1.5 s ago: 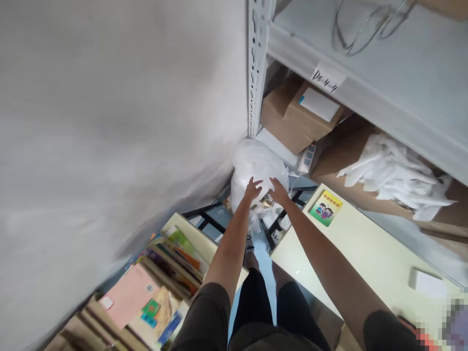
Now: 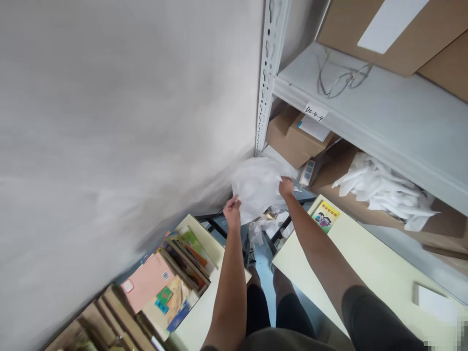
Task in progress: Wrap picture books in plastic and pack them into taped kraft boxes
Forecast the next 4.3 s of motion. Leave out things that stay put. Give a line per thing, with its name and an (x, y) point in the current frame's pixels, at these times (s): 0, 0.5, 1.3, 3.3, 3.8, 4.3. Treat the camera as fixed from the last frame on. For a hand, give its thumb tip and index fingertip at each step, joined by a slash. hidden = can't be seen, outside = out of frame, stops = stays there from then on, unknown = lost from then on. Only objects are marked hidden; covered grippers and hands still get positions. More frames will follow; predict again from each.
translucent plastic wrapping sheet: hidden hidden hidden (354, 291) (346, 288) (337, 282)
large white plastic bag: (257, 185) (242, 207) (236, 214) stops
right hand: (280, 183)/(277, 179) (270, 193)/(267, 192) (264, 214)/(257, 206) unknown

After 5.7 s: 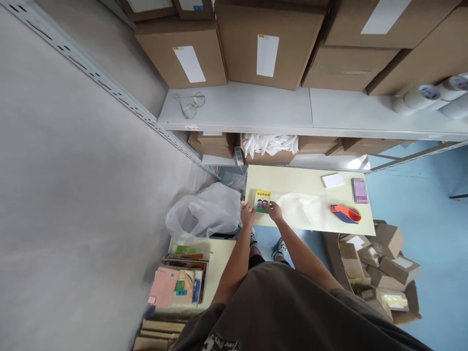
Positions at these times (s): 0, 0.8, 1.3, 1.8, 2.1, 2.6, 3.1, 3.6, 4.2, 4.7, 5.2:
small yellow and green picture book: (263, 201) (259, 199) (275, 203) (262, 200) (271, 198) (274, 198) (272, 196) (276, 196) (284, 197) hidden hidden
translucent plastic wrapping sheet: (292, 209) (289, 209) (291, 209) (281, 204) (287, 201) (285, 200) (278, 198) (279, 198) (285, 197) (268, 185) (254, 175)
left hand: (254, 207)/(252, 203) (254, 207)/(253, 207) (277, 218)/(278, 213) (257, 206)/(256, 205) (271, 206)/(268, 203) (274, 208)/(275, 202) (270, 205)/(267, 198) (272, 205)/(270, 199) (288, 209)/(287, 205) unknown
right hand: (265, 203)/(268, 202) (260, 211)/(258, 204) (278, 209)/(277, 206) (267, 206)/(265, 203) (281, 203)/(279, 200) unknown

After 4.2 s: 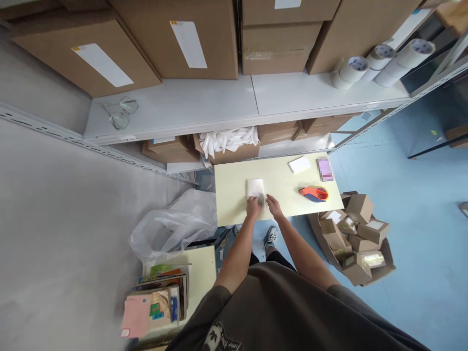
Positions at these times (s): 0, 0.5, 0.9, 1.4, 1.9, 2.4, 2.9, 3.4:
translucent plastic wrapping sheet: (256, 192) (235, 185) (220, 176) (225, 178) stops
right hand: (265, 199)/(264, 195) (241, 190)/(239, 187) (226, 180)/(227, 176) (228, 203)/(226, 190) (217, 290)/(203, 275) outside outside outside

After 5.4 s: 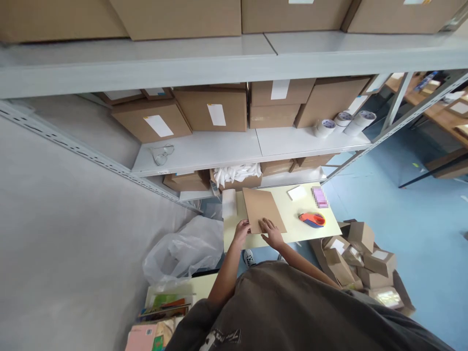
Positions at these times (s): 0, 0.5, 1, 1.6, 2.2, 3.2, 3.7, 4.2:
kraft cardboard box: (263, 211) (271, 215) (264, 217) (265, 222) (263, 214) (270, 215) stops
right hand: (263, 235)/(259, 221) (291, 223)/(290, 222) (284, 209)/(283, 202) (284, 212)/(282, 204) (277, 218)/(273, 205) (284, 208)/(282, 204) (280, 211)/(284, 206) (287, 212)/(285, 208)

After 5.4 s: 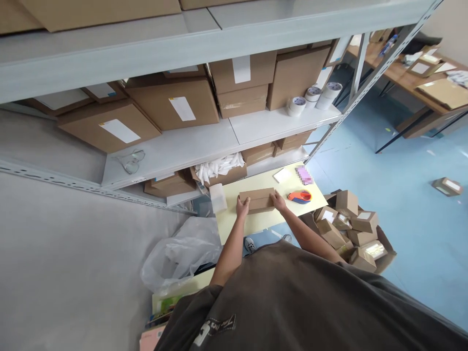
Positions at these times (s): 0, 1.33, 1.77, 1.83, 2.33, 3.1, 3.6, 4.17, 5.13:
kraft cardboard box: (257, 201) (264, 200) (266, 199) (266, 198) (267, 196) (263, 200) (261, 202) (268, 206) (268, 206)
orange and blue tape dispenser: (299, 197) (299, 197) (297, 196) (297, 197) (298, 195) (268, 196) (272, 193) (272, 195) (265, 197)
right hand: (270, 194)/(271, 191) (280, 193)/(279, 186) (305, 198)/(302, 190) (304, 200)/(301, 193) (297, 197)/(297, 195) (268, 198)/(269, 195) (274, 198)/(275, 194) (275, 198)/(277, 195) (266, 201)/(272, 196)

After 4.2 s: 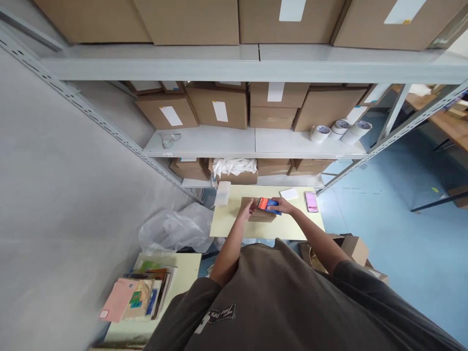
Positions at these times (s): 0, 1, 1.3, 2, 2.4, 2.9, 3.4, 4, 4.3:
kraft cardboard box: (257, 212) (257, 212) (257, 212) (259, 213) (258, 214) (263, 214) (267, 210) (275, 207) (275, 206)
orange and blue tape dispenser: (268, 206) (260, 205) (256, 205) (255, 204) (255, 205) (260, 206) (283, 206) (297, 210) (301, 209)
left hand: (252, 197)/(256, 203) (234, 201)/(233, 206) (239, 206)/(237, 210) (245, 213)/(239, 208) (252, 216)/(248, 197) (252, 217)/(248, 199) (254, 216)/(251, 199) stops
right hand: (269, 209)/(272, 207) (259, 208)/(267, 206) (255, 207)/(264, 205) (253, 208)/(263, 205) (252, 208)/(262, 206) (257, 210)/(268, 207) (278, 210)/(288, 208) (291, 214)/(297, 211) (286, 214)/(287, 209)

